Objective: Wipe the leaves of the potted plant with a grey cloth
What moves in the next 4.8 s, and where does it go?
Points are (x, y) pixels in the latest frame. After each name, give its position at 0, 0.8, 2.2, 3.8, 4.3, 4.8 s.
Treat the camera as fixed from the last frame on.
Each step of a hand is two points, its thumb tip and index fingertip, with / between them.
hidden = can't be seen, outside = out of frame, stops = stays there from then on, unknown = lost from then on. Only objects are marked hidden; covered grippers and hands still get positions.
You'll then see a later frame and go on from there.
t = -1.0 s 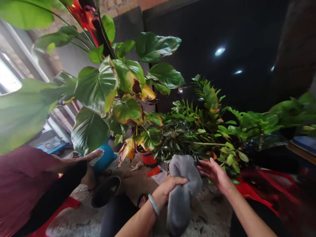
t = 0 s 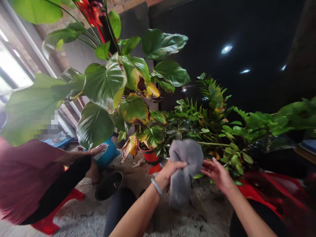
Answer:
grey cloth: (184, 170) (174, 165) (157, 159) (161, 152) (168, 157) (179, 160)
left hand: (187, 165)/(187, 161) (173, 165)/(175, 163) (156, 156)/(157, 157) (161, 149)/(161, 152) (169, 153)/(170, 156) (181, 157)/(182, 155)
right hand: (210, 158)/(205, 161) (208, 162)/(206, 162) (207, 162)/(205, 162) (202, 163)/(207, 165) (204, 164)/(205, 158) (202, 166)/(204, 164)

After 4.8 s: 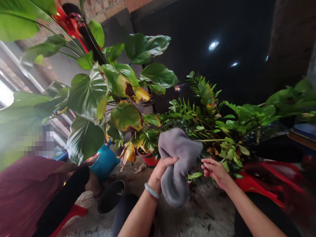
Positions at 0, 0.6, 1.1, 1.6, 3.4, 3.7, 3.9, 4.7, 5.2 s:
grey cloth: (177, 162) (187, 156) (192, 158) (193, 162) (183, 153) (171, 154) (163, 154) (169, 191) (160, 170)
left hand: (178, 159)/(179, 156) (188, 155)/(188, 151) (193, 154)/(192, 150) (194, 161)/(193, 154) (184, 155)/(182, 147) unknown
right hand: (201, 164)/(202, 162) (203, 166)/(205, 163) (204, 166)/(206, 163) (203, 168)/(203, 164) (210, 155)/(200, 160) (206, 157)/(199, 162) (206, 158)/(199, 161) (204, 163)/(199, 161) (202, 164)/(198, 161)

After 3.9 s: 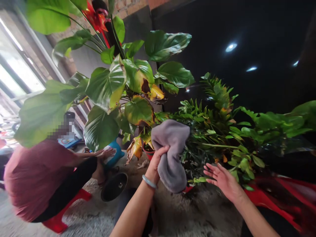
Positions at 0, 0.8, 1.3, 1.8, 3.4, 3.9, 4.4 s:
grey cloth: (171, 153) (173, 190) (165, 168) hidden (192, 147) (198, 161) (199, 168)
left hand: (172, 151)/(173, 150) (172, 177)/(172, 172) (166, 162)/(166, 162) unknown
right hand: (215, 162)/(206, 165) (212, 168)/(207, 165) (210, 169)/(205, 164) (213, 164)/(205, 163) (221, 161)/(208, 163) stops

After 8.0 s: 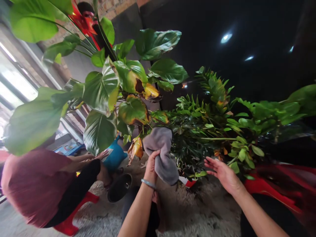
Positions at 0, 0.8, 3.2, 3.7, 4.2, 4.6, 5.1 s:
grey cloth: (162, 154) (177, 189) (194, 146) (195, 144) (185, 163) (186, 179) hidden
left hand: (162, 152)/(161, 152) (173, 185)/(175, 178) (197, 150)/(194, 145) (196, 145)/(194, 141) (185, 162)/(183, 155) (182, 177)/(183, 169) unknown

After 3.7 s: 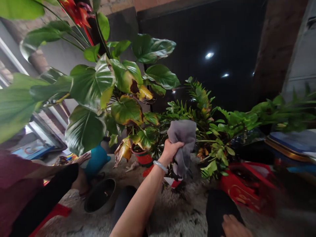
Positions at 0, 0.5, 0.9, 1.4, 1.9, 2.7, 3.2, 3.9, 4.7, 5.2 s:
grey cloth: (183, 145) (174, 163) (173, 178) hidden hidden (172, 160) (171, 148) (176, 171) (153, 150) (150, 156)
left hand: (184, 146)/(182, 143) (174, 162)/(172, 156) (170, 177)/(171, 169) unknown

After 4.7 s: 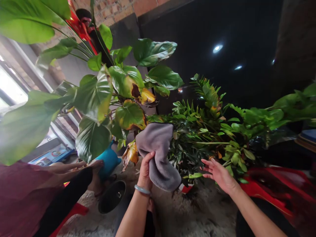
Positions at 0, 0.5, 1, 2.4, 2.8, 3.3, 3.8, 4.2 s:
grey cloth: (159, 154) (156, 160) (160, 175) (159, 155) (163, 168) (177, 183) (195, 192) (188, 163)
left hand: (156, 149)/(156, 150) (155, 157)/(154, 156) (159, 170)/(159, 169) (160, 154)/(160, 152) (160, 165)/(161, 163) (176, 180)/(176, 175) (192, 188)/(190, 173) (190, 161)/(188, 156)

